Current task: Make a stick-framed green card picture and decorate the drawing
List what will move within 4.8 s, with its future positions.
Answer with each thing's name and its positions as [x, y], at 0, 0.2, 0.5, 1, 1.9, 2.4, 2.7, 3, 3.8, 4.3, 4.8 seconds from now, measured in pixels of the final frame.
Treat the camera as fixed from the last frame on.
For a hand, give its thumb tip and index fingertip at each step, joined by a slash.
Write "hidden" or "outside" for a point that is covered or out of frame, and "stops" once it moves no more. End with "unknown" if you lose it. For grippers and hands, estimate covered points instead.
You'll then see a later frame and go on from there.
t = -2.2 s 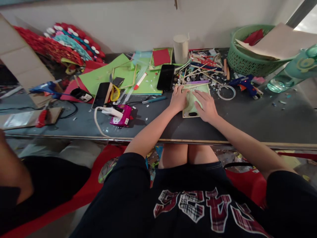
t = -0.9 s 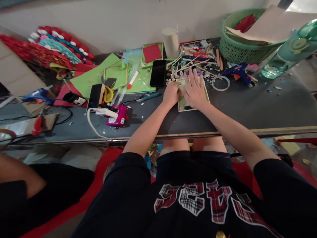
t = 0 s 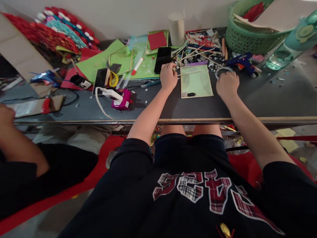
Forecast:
thin white tape roll: [218, 68] [216, 67] [199, 75] [211, 68] [205, 75] [204, 76] [203, 76] [201, 78] stops
long thin wooden stick: [191, 73] [193, 72] [194, 74] [196, 77] [190, 57] [185, 70] [180, 72] [174, 75] stops
small grey pebble: hidden hidden hidden hidden hidden hidden [189, 73] [186, 99] stops
left hand: [175, 69]/[176, 66] [183, 72]/[184, 68] [183, 78]/[186, 80] [187, 84]/[186, 88] [182, 64]/[184, 65] [182, 69]/[185, 67] [190, 78]/[189, 73] [193, 96]/[192, 93] [190, 98]/[192, 96] stops

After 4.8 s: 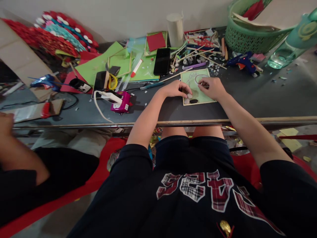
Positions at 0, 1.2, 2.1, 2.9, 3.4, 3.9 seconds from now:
small white pebble: [190, 97] hidden hidden hidden hidden [198, 99]
left hand: [189, 99]/[191, 95] [201, 100]/[195, 100] [198, 97]/[201, 98] [197, 105]/[199, 99] [195, 105]/[198, 98] [194, 79]/[192, 71]
right hand: [199, 86]/[198, 87] [200, 81]/[199, 80] [200, 81]/[199, 81] [200, 83]/[198, 82] [200, 82]/[197, 81] [199, 83]/[195, 80]

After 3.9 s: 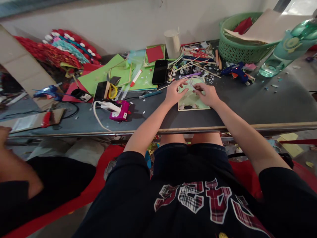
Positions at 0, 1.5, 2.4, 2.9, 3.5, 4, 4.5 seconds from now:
left hand: [190, 88]/[188, 80] [191, 87]/[191, 76] [191, 88]/[194, 76] [194, 89]/[191, 86] [195, 90]/[193, 89] [195, 91]/[198, 92] [192, 89]/[193, 87]
right hand: [195, 92]/[191, 88] [192, 93]/[189, 84] [194, 90]/[190, 85] [195, 90]/[192, 87] [196, 90]/[193, 91] [196, 92]/[195, 95] [196, 87]/[194, 89]

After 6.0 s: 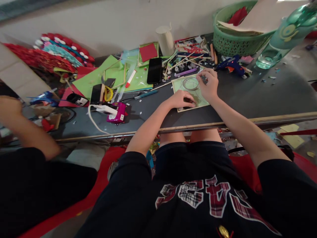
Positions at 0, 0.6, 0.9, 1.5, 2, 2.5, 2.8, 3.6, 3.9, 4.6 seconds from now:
small white pebble: hidden hidden hidden hidden [189, 90] [190, 86] [190, 84] hidden hidden hidden
left hand: [196, 107]/[196, 105] [195, 103]/[196, 102] [194, 109]/[193, 105] [193, 109]/[196, 105] [190, 85]/[190, 94] [190, 82]/[192, 86] [193, 88]/[193, 82] [193, 106]/[197, 103] [192, 105]/[197, 104] [194, 109]/[197, 105]

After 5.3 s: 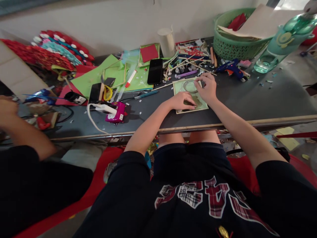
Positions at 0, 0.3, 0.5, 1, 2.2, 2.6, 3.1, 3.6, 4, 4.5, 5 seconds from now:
small white pebble: hidden hidden hidden hidden hidden hidden hidden hidden [193, 108] [186, 85] [187, 86]
left hand: [195, 109]/[197, 108] [192, 110]/[196, 108] [193, 110]/[196, 106] [193, 108]/[195, 106] [193, 111]/[193, 108] [191, 111]/[195, 108] [193, 109]/[196, 105] [193, 111]/[197, 106] [193, 111]/[195, 108] [185, 84]/[186, 91] [186, 86]/[187, 93]
right hand: [194, 81]/[195, 82] [192, 81]/[194, 82] [193, 81]/[194, 82] [192, 81]/[194, 82] [192, 81]/[194, 82] [193, 81]/[194, 81] [192, 81]/[194, 82] [193, 81]/[194, 82] [191, 82]/[193, 83] [189, 86]/[189, 85] [186, 87]/[188, 83]

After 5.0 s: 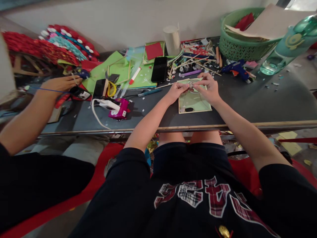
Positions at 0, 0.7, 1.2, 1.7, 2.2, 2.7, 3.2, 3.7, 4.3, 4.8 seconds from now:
left hand: [190, 85]/[190, 93] [192, 92]/[194, 92] [191, 86]/[191, 90] stops
right hand: [190, 86]/[192, 82] [189, 92]/[192, 89] [192, 87]/[192, 78] [194, 88]/[192, 75] [194, 88]/[190, 80] [194, 88]/[191, 80] [193, 89]/[191, 81] [195, 89]/[191, 81] [194, 89]/[194, 81] [194, 88]/[194, 82]

